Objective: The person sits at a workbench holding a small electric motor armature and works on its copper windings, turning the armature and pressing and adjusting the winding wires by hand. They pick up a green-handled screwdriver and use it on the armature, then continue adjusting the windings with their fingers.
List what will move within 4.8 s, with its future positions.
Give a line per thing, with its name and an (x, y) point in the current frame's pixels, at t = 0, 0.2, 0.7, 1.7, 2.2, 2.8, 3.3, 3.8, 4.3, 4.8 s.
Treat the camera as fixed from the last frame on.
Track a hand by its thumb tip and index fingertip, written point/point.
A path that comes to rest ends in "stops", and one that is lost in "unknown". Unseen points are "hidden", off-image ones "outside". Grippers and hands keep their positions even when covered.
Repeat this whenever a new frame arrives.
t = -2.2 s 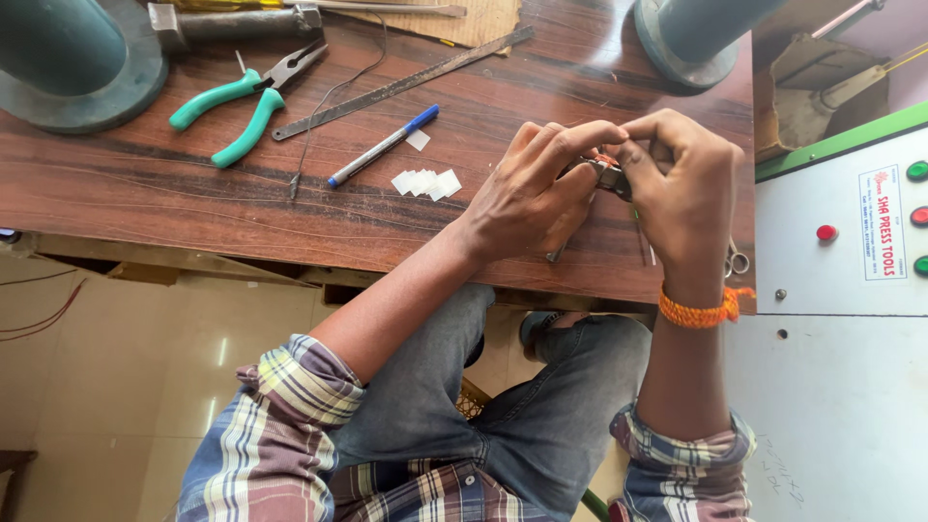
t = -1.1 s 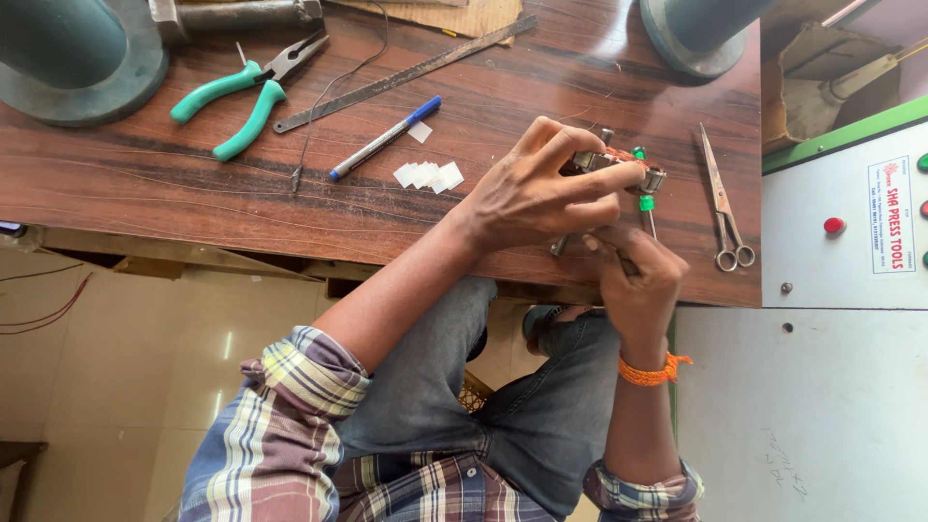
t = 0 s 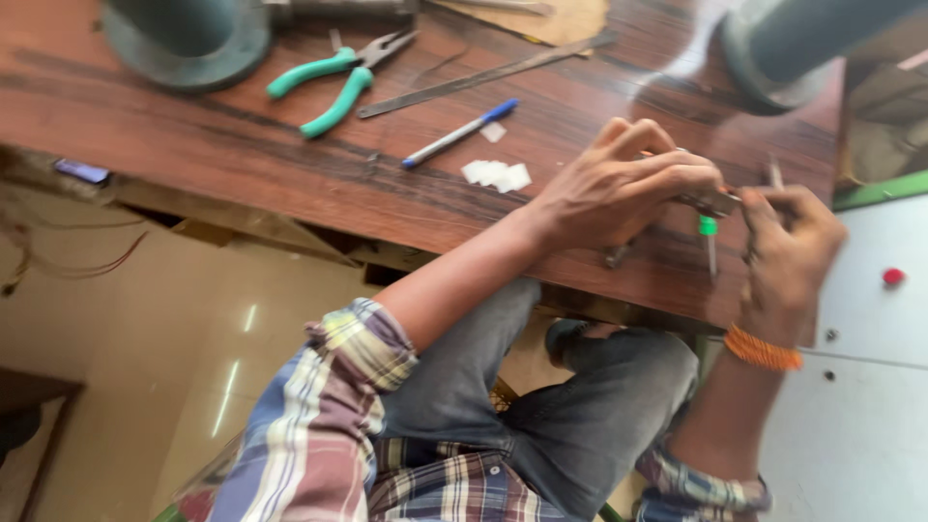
copper-wound motor armature: (686, 193) (691, 191) (688, 191) (653, 173) (653, 173) (653, 173) (653, 173) (682, 188) stops
blue and silver pen: (458, 133) (458, 133) (458, 133) (458, 133) (522, 213) (603, 365) (691, 338) (834, 293) (822, 275) (817, 281)
left hand: (673, 202)/(719, 176) (673, 193)/(722, 169) (670, 206)/(714, 161) (473, 117)/(486, 42) (516, 196)/(512, 153) (551, 346)/(583, 324) (176, 299)/(190, 305) (665, 210)/(694, 165) (678, 223)/(698, 182) (686, 231)/(707, 188)
right hand: (744, 192)/(749, 198) (752, 228)/(750, 231) (699, 272)/(690, 257) (631, 322)/(622, 321) (547, 339)/(572, 287) (648, 373)/(616, 327) (837, 501)/(832, 483) (753, 240)/(771, 220) (726, 234)/(745, 222) (722, 241)/(747, 225)

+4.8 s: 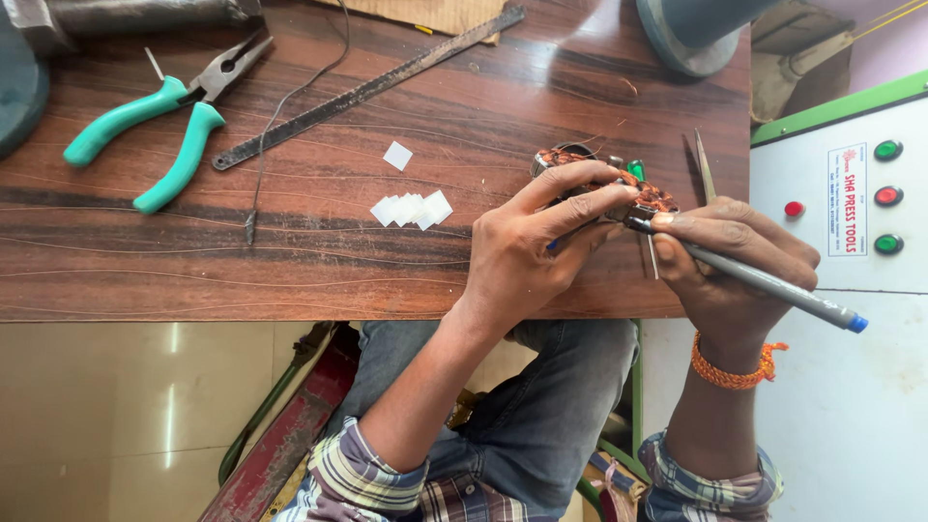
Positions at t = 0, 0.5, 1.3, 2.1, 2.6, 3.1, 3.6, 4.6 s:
copper-wound motor armature: (609, 188) (608, 188) (603, 182) (603, 182) (603, 182) (603, 182) (603, 182) (598, 169)
blue and silver pen: (750, 276) (754, 274) (578, 308) (606, 300) (307, 157) (366, 158) stops
left hand: (615, 228)/(632, 185) (611, 231)/(629, 184) (453, 170)/(458, 144) (537, 196)/(578, 189) (237, 52)/(283, 28) (305, 57)/(307, 30) (552, 231)/(594, 201) (580, 176)/(570, 180)
right hand: (651, 236)/(674, 214) (653, 232)/(670, 216) (563, 301)/(566, 277) (573, 271)/(574, 263) (623, 241)/(615, 227) (525, 203)/(555, 199) (568, 217)/(560, 209) (662, 76)/(665, 81)

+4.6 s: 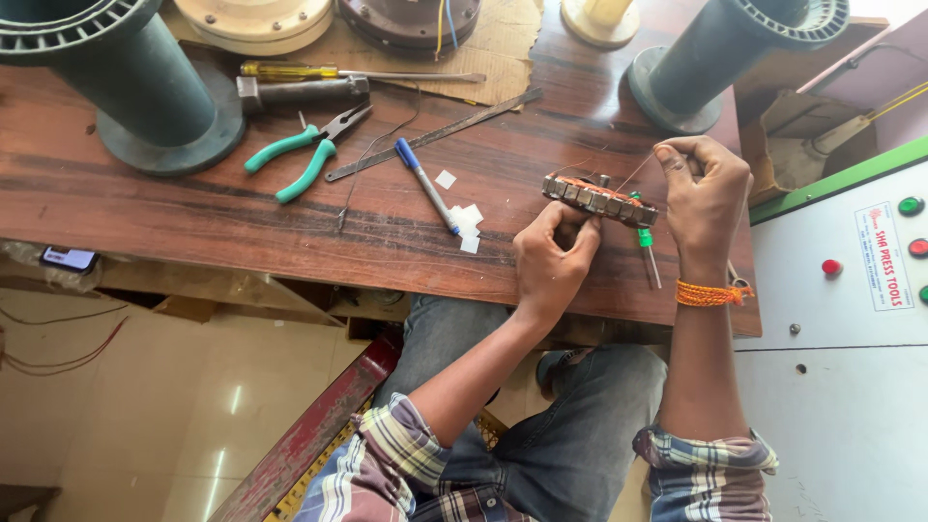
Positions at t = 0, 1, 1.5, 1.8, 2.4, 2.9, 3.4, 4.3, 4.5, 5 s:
copper-wound motor armature: (599, 200) (599, 202) (614, 212) stops
left hand: (595, 219)/(588, 222) (607, 237)/(599, 231) (628, 245)/(644, 187) (616, 242)/(635, 184) (613, 234)/(624, 180) (616, 234)/(631, 179) (605, 236)/(593, 235) (614, 230)/(612, 212) (615, 231)/(614, 208) (604, 226)/(629, 182)
right hand: (661, 147)/(666, 151) (713, 110)/(707, 120) (795, 246)/(778, 261) (734, 277)/(708, 284) (658, 253)/(666, 247) (636, 269)/(626, 248) (635, 269)/(634, 250) (687, 206)/(685, 202) (652, 234)/(654, 230) (617, 250)/(615, 239)

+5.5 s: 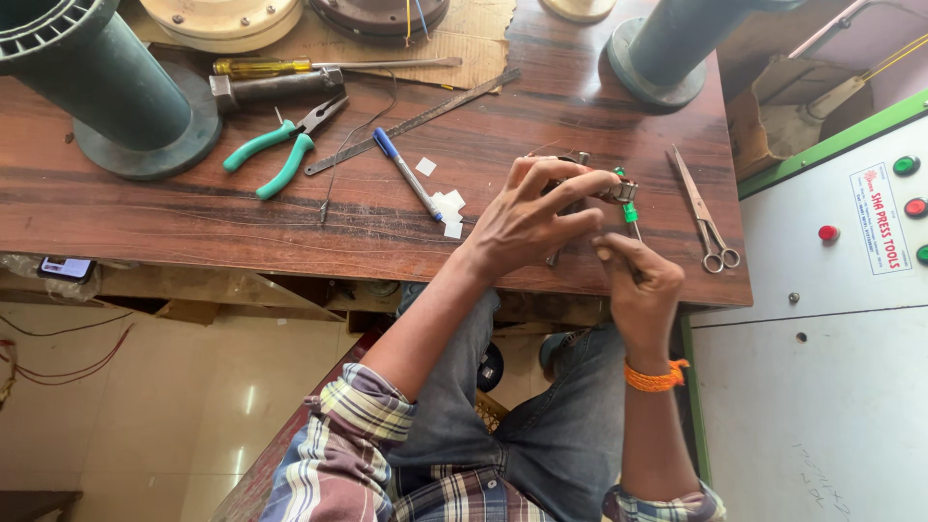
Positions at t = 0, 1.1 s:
left hand: (582, 232)/(596, 219) (594, 207)/(589, 183)
right hand: (604, 247)/(601, 236) (662, 170)/(659, 163)

